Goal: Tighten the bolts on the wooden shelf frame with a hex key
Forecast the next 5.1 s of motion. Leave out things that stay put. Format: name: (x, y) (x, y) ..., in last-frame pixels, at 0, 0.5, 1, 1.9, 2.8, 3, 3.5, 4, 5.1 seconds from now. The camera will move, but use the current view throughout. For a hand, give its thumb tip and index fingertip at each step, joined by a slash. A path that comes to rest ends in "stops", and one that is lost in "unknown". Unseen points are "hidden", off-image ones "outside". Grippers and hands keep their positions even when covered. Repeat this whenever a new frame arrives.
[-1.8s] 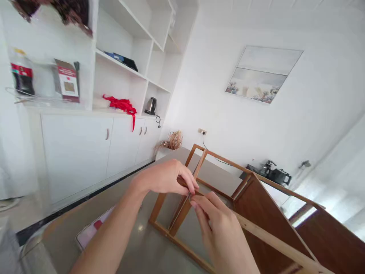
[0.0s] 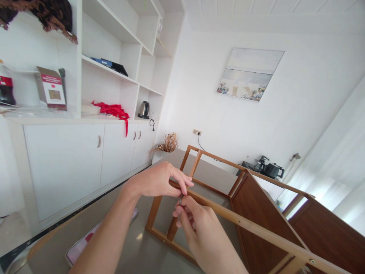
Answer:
left hand: (178, 195)/(188, 199) (181, 196)/(188, 199) (181, 196)/(188, 198) (180, 194)/(190, 199) (182, 195)/(190, 199) (182, 195)/(190, 199) (182, 195)/(189, 199) (181, 195)/(189, 199) (186, 197)/(190, 199)
right hand: (181, 207)/(176, 218) (194, 209)/(187, 217) (193, 207)/(186, 214) (183, 207)/(180, 216) (189, 211)/(184, 221) (189, 211)/(184, 219) (192, 210)/(186, 215) (191, 206)/(187, 216) (182, 215)/(181, 231)

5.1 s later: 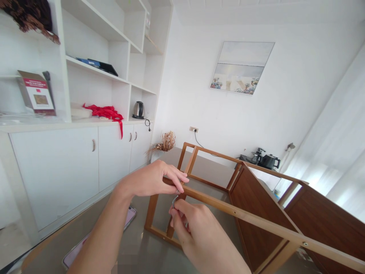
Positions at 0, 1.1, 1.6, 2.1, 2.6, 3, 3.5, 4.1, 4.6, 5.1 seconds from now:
right hand: (178, 211)/(178, 227) (186, 201)/(183, 209) (179, 205)/(172, 214) (181, 211)/(175, 221) (187, 210)/(184, 221) (186, 205)/(181, 217) (186, 202)/(183, 215) (178, 205)/(177, 216) (175, 215)/(177, 229) (187, 204)/(183, 216)

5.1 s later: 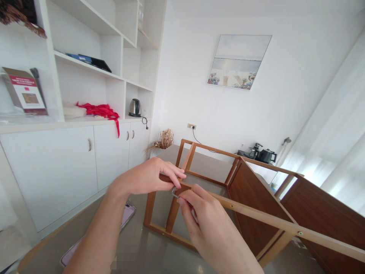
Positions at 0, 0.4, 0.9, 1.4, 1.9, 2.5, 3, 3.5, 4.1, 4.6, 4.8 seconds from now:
right hand: (185, 200)/(180, 212) (187, 198)/(182, 209) (186, 198)/(184, 211) (186, 197)/(182, 206) (186, 199)/(183, 210) (186, 199)/(184, 212) (186, 198)/(184, 212) (187, 196)/(183, 208) (186, 195)/(179, 199) (186, 193)/(181, 197) (188, 193)/(183, 197)

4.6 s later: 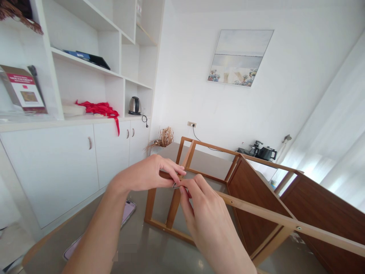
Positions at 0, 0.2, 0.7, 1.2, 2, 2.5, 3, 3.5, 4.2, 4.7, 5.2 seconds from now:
right hand: (186, 190)/(180, 193) (188, 190)/(183, 193) (182, 201)/(178, 212) (184, 201)/(183, 211) (184, 200)/(183, 210) (187, 197)/(185, 209) (187, 194)/(181, 200) (187, 192)/(179, 192) (187, 192)/(177, 190) (187, 191)/(177, 190) (187, 194)/(176, 194)

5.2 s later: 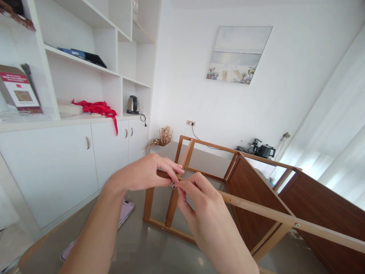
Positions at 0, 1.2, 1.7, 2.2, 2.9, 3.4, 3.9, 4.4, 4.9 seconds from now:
right hand: (185, 192)/(174, 193) (186, 191)/(177, 196) (184, 192)/(177, 194) (184, 191)/(176, 193) (185, 190)/(179, 197) (186, 190)/(180, 195) (187, 193)/(183, 201) (184, 197)/(184, 209) (173, 198)/(173, 210)

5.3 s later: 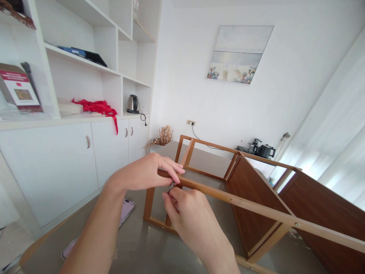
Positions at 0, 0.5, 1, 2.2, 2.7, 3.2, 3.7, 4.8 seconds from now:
small metal hex key: (170, 190) (170, 187) (167, 191) (174, 187) stops
right hand: (170, 195)/(172, 210) (166, 191)/(166, 211) (168, 201)/(167, 215) (184, 190)/(179, 195) (186, 187)/(178, 190) (185, 188)/(178, 191) stops

